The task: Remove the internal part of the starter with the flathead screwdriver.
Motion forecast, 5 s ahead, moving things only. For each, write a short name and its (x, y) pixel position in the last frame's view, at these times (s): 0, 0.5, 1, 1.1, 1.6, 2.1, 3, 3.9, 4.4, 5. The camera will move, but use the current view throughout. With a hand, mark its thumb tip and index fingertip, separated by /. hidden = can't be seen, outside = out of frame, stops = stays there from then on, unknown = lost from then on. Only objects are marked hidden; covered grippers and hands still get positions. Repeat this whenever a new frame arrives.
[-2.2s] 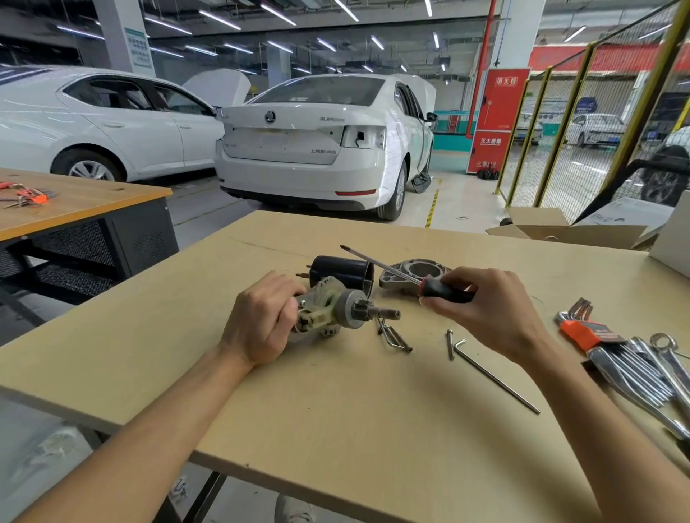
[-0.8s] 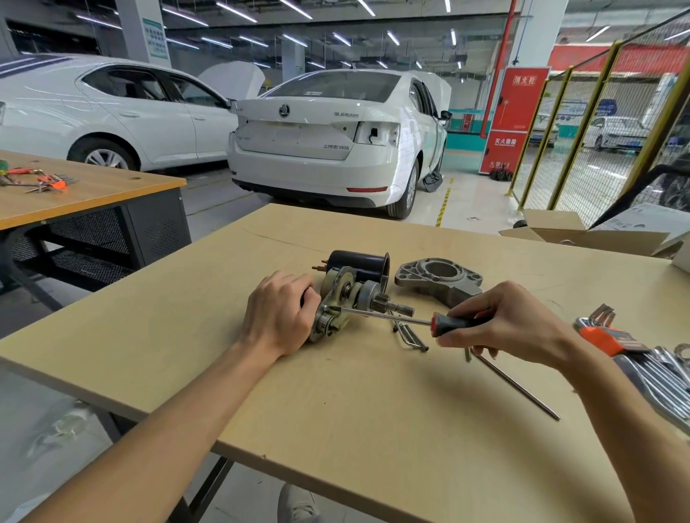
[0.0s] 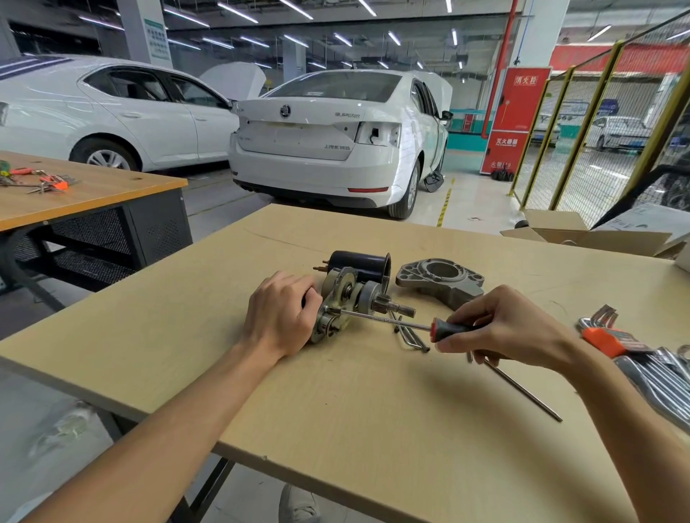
left hand: (312, 288)/(308, 302) (334, 296)/(311, 310) (331, 293)/(314, 308) (331, 294)/(313, 309) (328, 296)/(305, 312) (322, 312)/(315, 297) (316, 310)/(314, 302) stops
right hand: (438, 345)/(437, 339) (491, 284)/(464, 315) (476, 325)/(466, 343) (475, 326)/(465, 341) (488, 311)/(455, 347) (480, 313)/(463, 347) (476, 321)/(469, 350) (482, 316)/(470, 357) (467, 340)/(458, 339) (481, 319)/(463, 349)

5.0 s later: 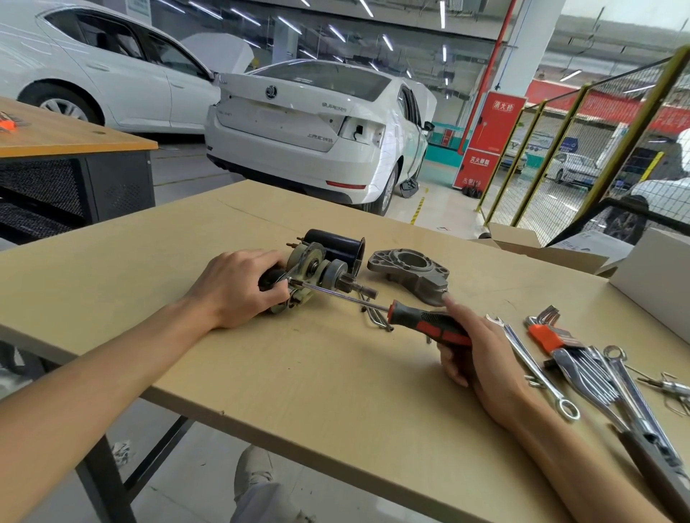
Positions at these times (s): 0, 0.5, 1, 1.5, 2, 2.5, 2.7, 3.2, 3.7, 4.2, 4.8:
right hand: (445, 301)/(425, 330) (444, 302)/(426, 331) (438, 306)/(422, 320) (432, 307)/(426, 324) (440, 306)/(426, 338) (445, 306)/(424, 338) (433, 313)/(422, 319) (441, 307)/(425, 328) (441, 302)/(427, 337) stops

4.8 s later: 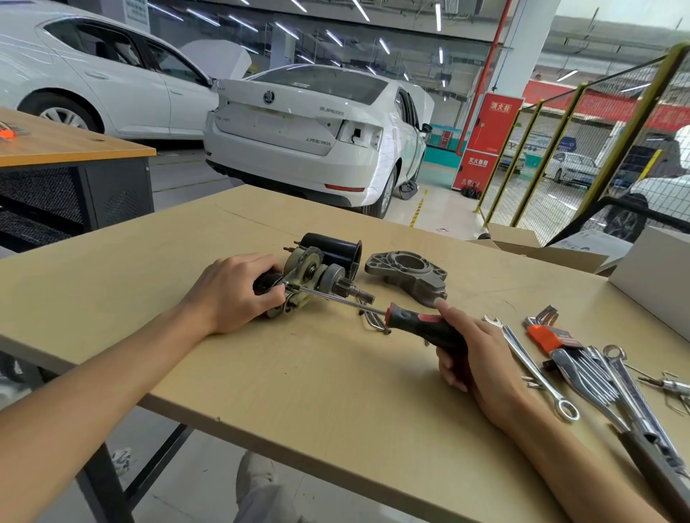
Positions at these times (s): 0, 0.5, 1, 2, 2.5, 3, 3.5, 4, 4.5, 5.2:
right hand: (439, 303)/(418, 330) (428, 321)/(421, 322) (434, 311)/(422, 327) (443, 303)/(419, 327) (429, 308)/(419, 328) (441, 311)/(426, 337) (440, 305)/(428, 344) (443, 302)/(425, 334) (451, 300)/(420, 323) (437, 304)/(422, 331)

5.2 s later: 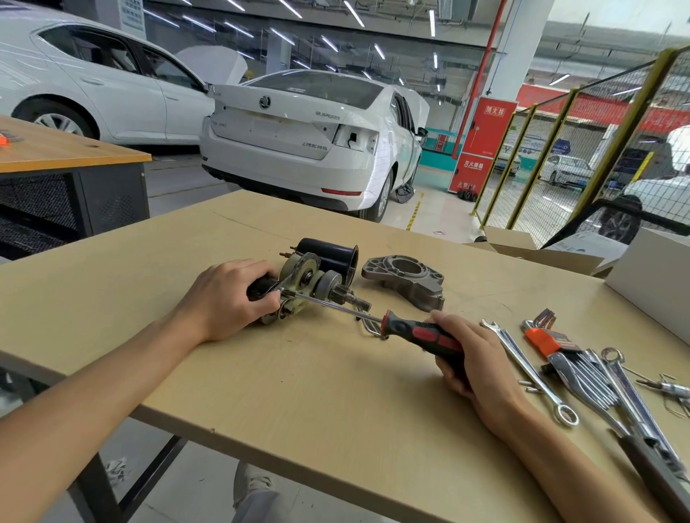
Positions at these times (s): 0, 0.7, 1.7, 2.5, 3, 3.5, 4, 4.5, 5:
right hand: (434, 309)/(419, 337) (434, 313)/(419, 321) (437, 313)/(425, 335) (438, 312)/(423, 324) (432, 317)/(424, 318) (432, 318)/(422, 320) (435, 316)/(421, 318) (434, 320)/(420, 326) (425, 322)/(416, 327)

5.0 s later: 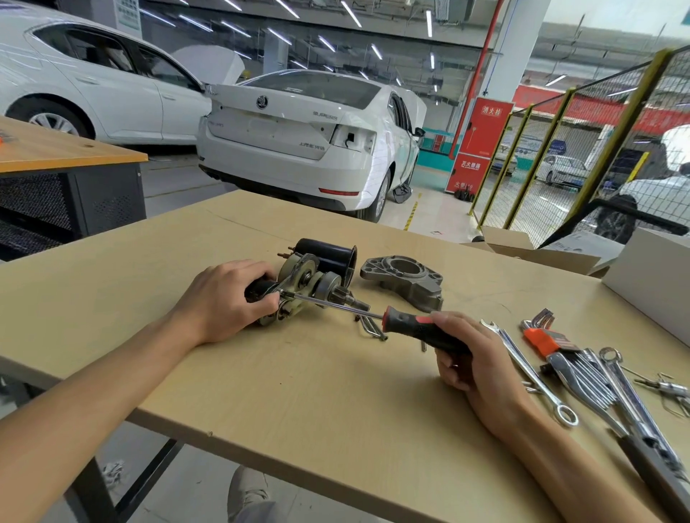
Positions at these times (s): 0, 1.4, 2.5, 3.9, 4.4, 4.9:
right hand: (424, 323)/(415, 328) (443, 306)/(423, 343) (430, 315)/(415, 335) (440, 312)/(424, 336) (435, 319)/(421, 331) (438, 317)/(416, 327)

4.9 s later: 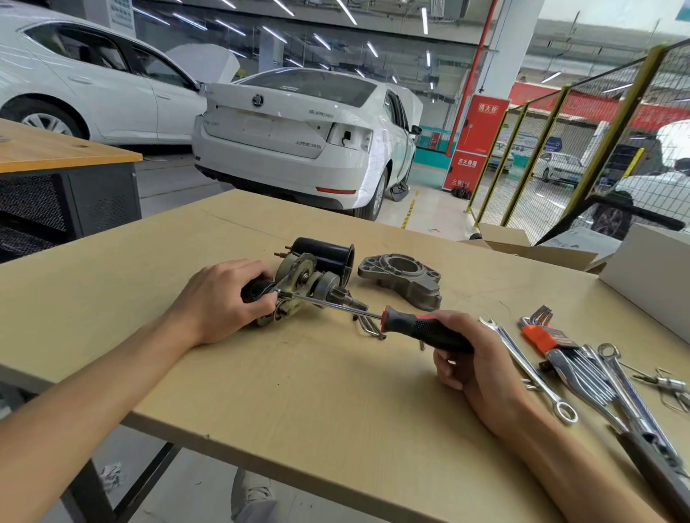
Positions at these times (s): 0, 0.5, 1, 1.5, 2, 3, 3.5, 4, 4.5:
right hand: (437, 316)/(415, 326) (433, 320)/(418, 325) (438, 314)/(426, 340) (430, 313)/(423, 332) (433, 315)/(420, 325) (434, 303)/(424, 335) (437, 304)/(422, 339) (442, 305)/(417, 332) (434, 304)/(425, 341)

